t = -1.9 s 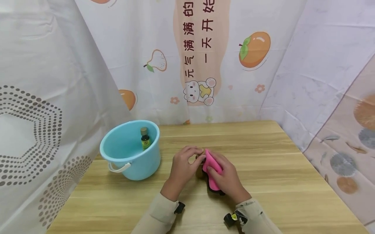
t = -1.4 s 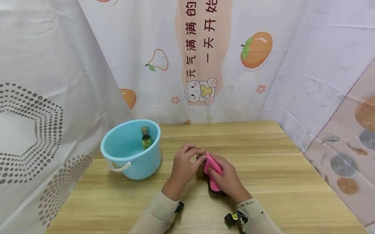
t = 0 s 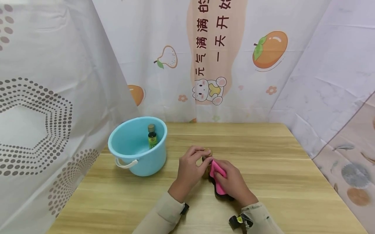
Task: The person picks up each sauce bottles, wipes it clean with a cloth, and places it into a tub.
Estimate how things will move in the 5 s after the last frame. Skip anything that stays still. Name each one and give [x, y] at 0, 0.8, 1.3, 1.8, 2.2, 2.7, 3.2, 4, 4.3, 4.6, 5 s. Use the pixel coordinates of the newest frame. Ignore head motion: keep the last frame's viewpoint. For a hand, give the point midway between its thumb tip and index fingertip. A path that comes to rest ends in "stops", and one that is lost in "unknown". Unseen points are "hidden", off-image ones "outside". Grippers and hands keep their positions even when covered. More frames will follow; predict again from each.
right hand: [212, 168] [213, 163] [215, 160] [213, 165] [214, 167] [214, 164] [217, 160] [214, 165] [214, 166] [214, 166] [216, 162]

